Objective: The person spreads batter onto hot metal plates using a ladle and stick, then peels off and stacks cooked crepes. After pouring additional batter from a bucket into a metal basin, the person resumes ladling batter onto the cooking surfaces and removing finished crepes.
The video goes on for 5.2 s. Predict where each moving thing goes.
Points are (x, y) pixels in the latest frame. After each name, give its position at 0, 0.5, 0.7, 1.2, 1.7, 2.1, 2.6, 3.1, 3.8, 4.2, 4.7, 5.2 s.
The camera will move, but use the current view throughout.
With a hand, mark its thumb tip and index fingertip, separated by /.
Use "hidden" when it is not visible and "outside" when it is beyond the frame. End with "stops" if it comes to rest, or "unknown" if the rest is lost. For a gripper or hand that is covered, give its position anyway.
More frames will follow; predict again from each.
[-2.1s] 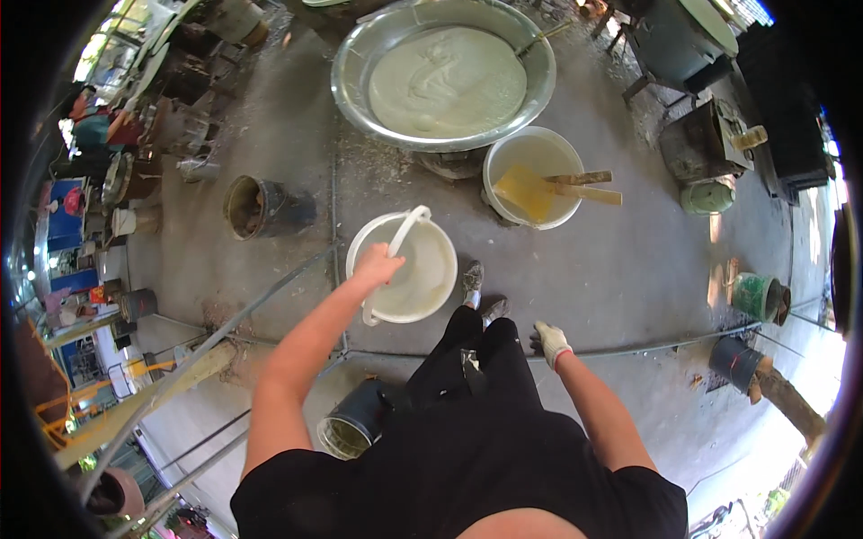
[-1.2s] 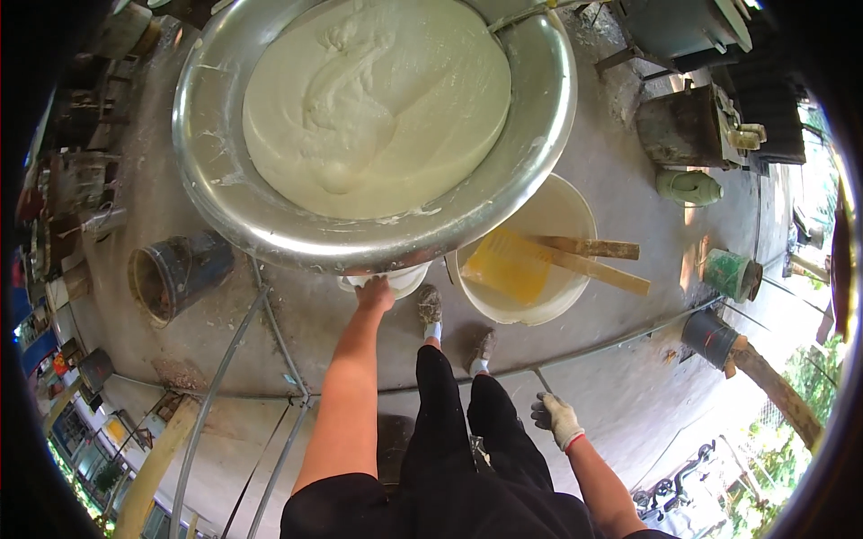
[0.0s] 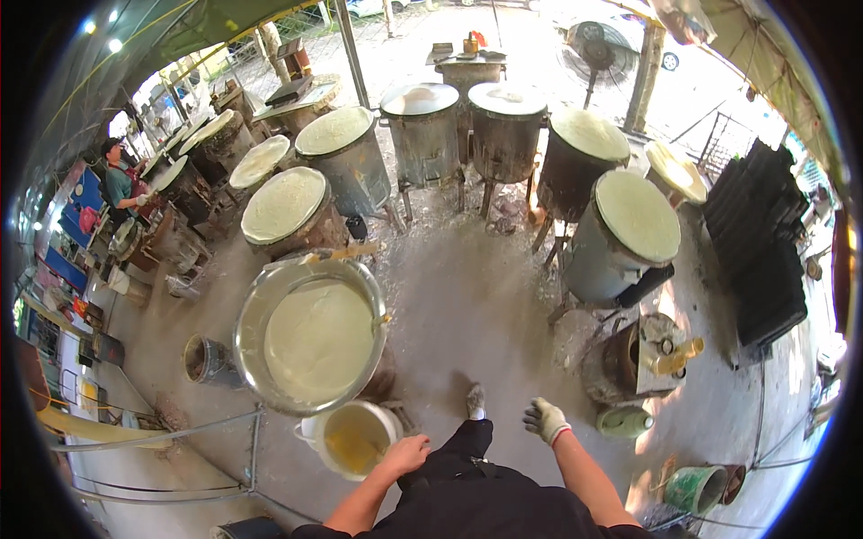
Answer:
metal ladle with yellow handle: (383, 321) (383, 321) (383, 321) (383, 321) (383, 321) (365, 308) (296, 334) (319, 311) (353, 331) (355, 314) (220, 286) (278, 204)
long wooden spreading stick: (330, 255) (330, 255) (330, 255) (330, 255) (313, 262) (311, 240) (309, 241) (329, 274) (339, 277) (349, 279) (260, 260) (304, 188)
left hand: (430, 448)/(428, 441) (436, 288)/(434, 285) (417, 279)/(412, 278) (400, 285)/(397, 290) (387, 338)/(379, 342) (364, 311)/(366, 312) (345, 332)/(329, 340) (365, 300)/(354, 308) (375, 319)/(389, 322) (368, 311)/(375, 310) (246, 282)/(259, 284) (301, 208)/(304, 214)
right hand: (537, 400)/(534, 405) (549, 291)/(556, 296) (521, 256)/(524, 260) (388, 188)/(392, 193) (336, 263)/(318, 250) (327, 236)/(316, 235) (322, 225)/(324, 235) (334, 255)/(334, 264) (333, 262)/(337, 259) (349, 263)/(355, 264) (258, 250)/(259, 266) (317, 179)/(313, 188)

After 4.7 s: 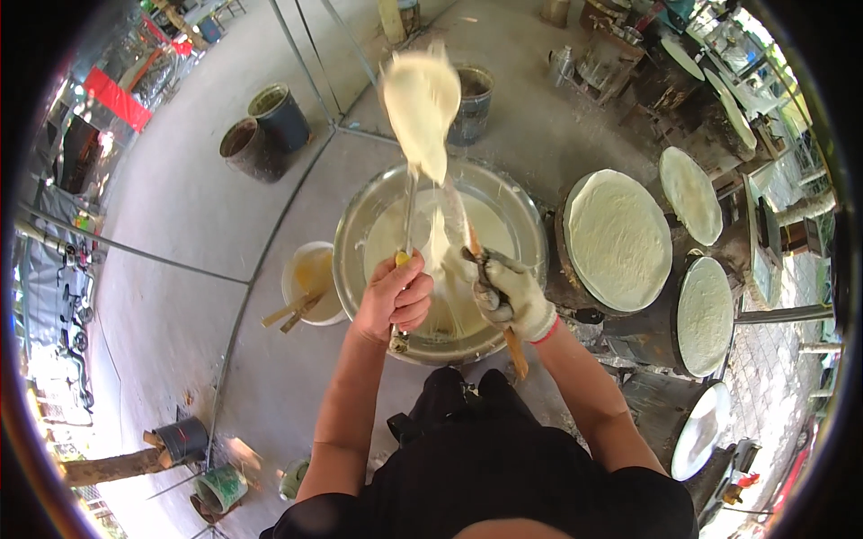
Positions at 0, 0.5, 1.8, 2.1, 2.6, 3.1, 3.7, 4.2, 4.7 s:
metal ladle with yellow handle: (410, 209) (569, 301) outside (653, 531) (667, 521) (682, 502) (686, 493) (710, 498) (691, 487)
long wooden spreading stick: (479, 263) (613, 332) outside outside outside outside (649, 535) outside (656, 532)
left hand: (415, 257)/(403, 284) (550, 343)/(534, 352) (635, 535)/(636, 531) (655, 519)/(657, 517) (670, 507)/(674, 504) (690, 480)/(691, 490) (687, 481)/(690, 482) (696, 505)/(694, 505) (672, 497)/(672, 495)
right hand: (492, 264)/(470, 259) (609, 354)/(602, 340) outside outside outside outside outside/(633, 538) outside outside/(636, 538)

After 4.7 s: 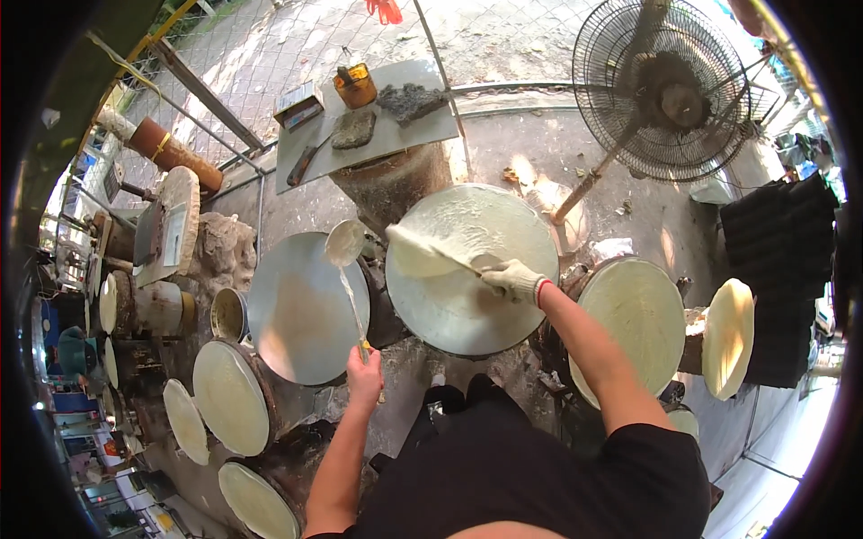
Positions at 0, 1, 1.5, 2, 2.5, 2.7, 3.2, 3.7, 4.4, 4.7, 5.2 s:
metal ladle with yellow handle: (352, 299) (406, 371) (372, 369) (252, 378) (269, 410) (292, 422) (383, 449) (395, 426) (423, 410) (430, 414) (431, 355)
long wooden spreading stick: (461, 264) (498, 300) (471, 363) (398, 350) (457, 367) (448, 367) (520, 332) (536, 297) (512, 317) (510, 310) (534, 343)
left hand: (377, 352)/(373, 355) (410, 428)/(400, 422) (368, 412)/(362, 407) (275, 434)/(276, 430) (289, 462)/(290, 451) (313, 472)/(316, 462) (397, 497)/(400, 484) (397, 480)/(399, 469) (411, 452)/(417, 449) (422, 448)/(425, 448) (445, 392)/(439, 389)
right hand: (489, 279)/(490, 282) (521, 309)/(515, 305) (471, 385)/(468, 376) (395, 365)/(404, 360) (444, 376)/(448, 373) (450, 393)/(456, 386) (523, 368)/(524, 359) (533, 324)/(537, 311) (514, 337)/(515, 326) (519, 326)/(518, 319) (526, 367)/(517, 367)

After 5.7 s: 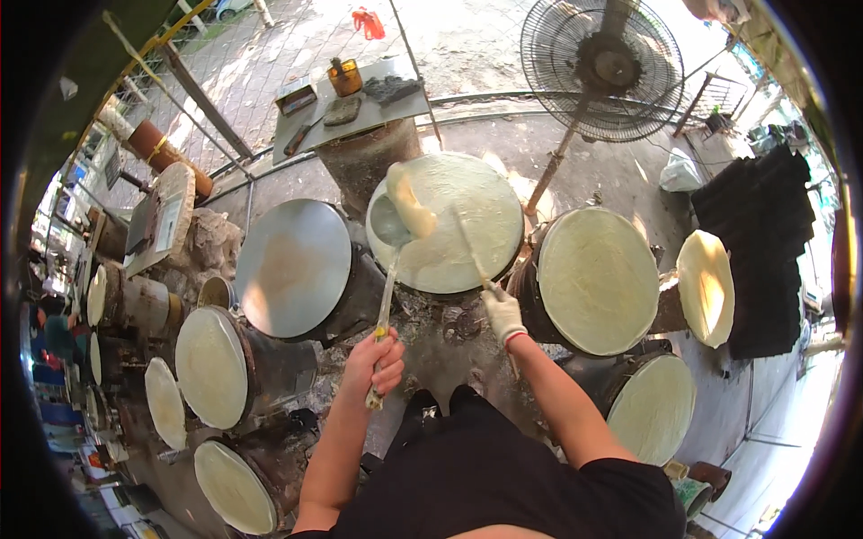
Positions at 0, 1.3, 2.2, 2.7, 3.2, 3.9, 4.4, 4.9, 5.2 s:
metal ladle with yellow handle: (388, 288) (268, 252) (234, 287) (215, 312) (212, 339) (268, 361) (290, 372) (261, 387) (198, 424)
long wooden spreading stick: (481, 274) (322, 265) (294, 252) (276, 276) (286, 238) (306, 263) (310, 233) (312, 342) (301, 356)
left hand: (381, 339)/(389, 340) (261, 290)/(258, 285) (227, 335)/(224, 311) (226, 350)/(216, 337) (239, 362)/(240, 359) (298, 390)/(290, 391) (318, 413)/(306, 409) (281, 433)/(273, 425) (239, 461)/(235, 454)
right hand: (483, 294)/(482, 286) (323, 285)/(330, 284) (304, 270)/(310, 265) (295, 274)/(298, 273) (297, 256)/(301, 256) (318, 249)/(324, 255) (321, 261)/(324, 261) (323, 357)/(325, 356) (298, 374)/(306, 368)

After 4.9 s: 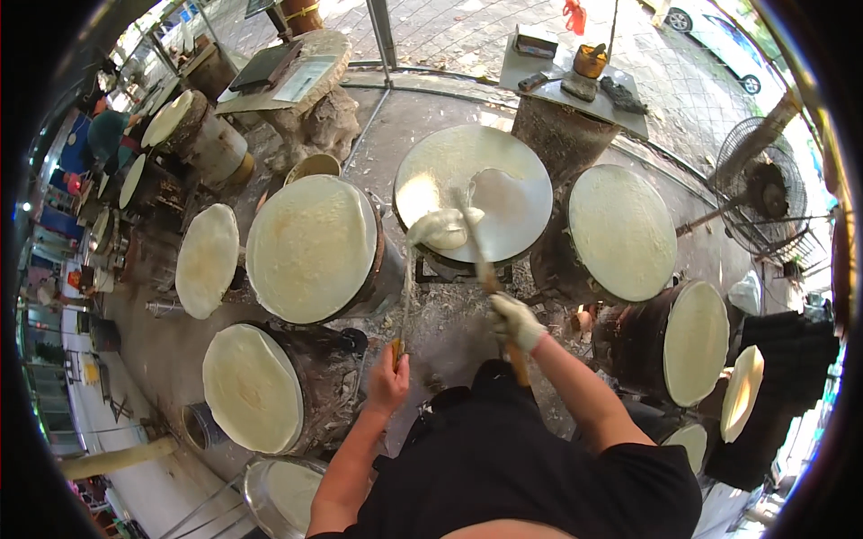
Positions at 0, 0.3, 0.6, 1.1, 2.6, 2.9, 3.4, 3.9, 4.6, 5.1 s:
metal ladle with yellow handle: (407, 296) (301, 308) (289, 332) (357, 335) (459, 296) (474, 298) (459, 280) (476, 255) (297, 440) (257, 510)
long wooden spreading stick: (487, 276) (453, 282) (461, 284) (481, 286) (522, 206) (512, 205) (515, 220) (538, 247) (338, 318) (223, 328)
left hand: (405, 358)/(397, 345) (344, 377)/(342, 366) (327, 396)/(329, 386) (387, 403)/(384, 391) (464, 350)/(467, 346) (474, 344)/(481, 342) (476, 317)/(473, 322) (486, 292)/(487, 298) (325, 457)/(327, 461) (275, 516)/(274, 517)
right hand: (494, 297)/(490, 297) (442, 300)/(446, 296) (451, 296)/(451, 296) (492, 304)/(493, 300) (538, 232)/(535, 227) (531, 224)/(527, 221) (536, 233)/(529, 232) (547, 271)/(540, 261) (352, 341)/(358, 340) (246, 350)/(250, 347)

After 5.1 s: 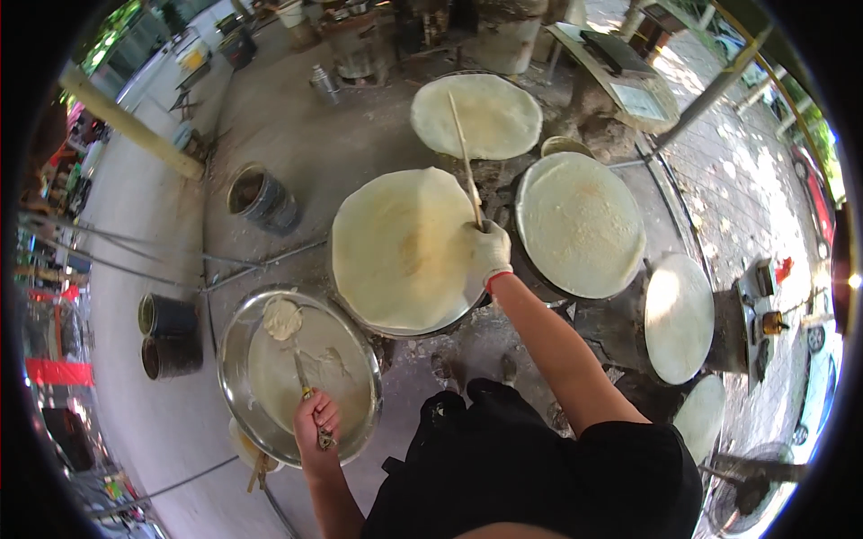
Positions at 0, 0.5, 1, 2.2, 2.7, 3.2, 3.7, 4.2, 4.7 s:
metal ladle with yellow handle: (299, 368) (364, 322) (403, 303) (322, 340) (320, 337) (299, 359) (281, 424) (295, 402) (241, 384)
long wooden spreading stick: (471, 186) (648, 229) (639, 236) (613, 42) (447, 92) (445, 146) (335, 322) (324, 376) (291, 381)
large round crepe: (407, 249) (571, 220) (571, 224) (572, 134) (472, 72) (469, 113) stops
large round crepe: (581, 224) hidden hidden (571, 142) (473, 80) (471, 118) stops
left hand: (317, 394)/(316, 394) (367, 351)/(366, 363) (402, 336)/(405, 341) (329, 367)/(327, 378) (335, 364)/(336, 373) (314, 387)/(318, 391) (295, 438)/(301, 444) (314, 426)/(314, 426) (264, 402)/(263, 411)
right hand: (471, 227)/(471, 228) (631, 235)/(629, 238) (629, 247)/(627, 251) (609, 79)/(603, 79) (499, 90)/(496, 89) (478, 157)/(481, 152) (368, 333)/(369, 322) (331, 368)/(338, 367) (288, 380)/(290, 382)

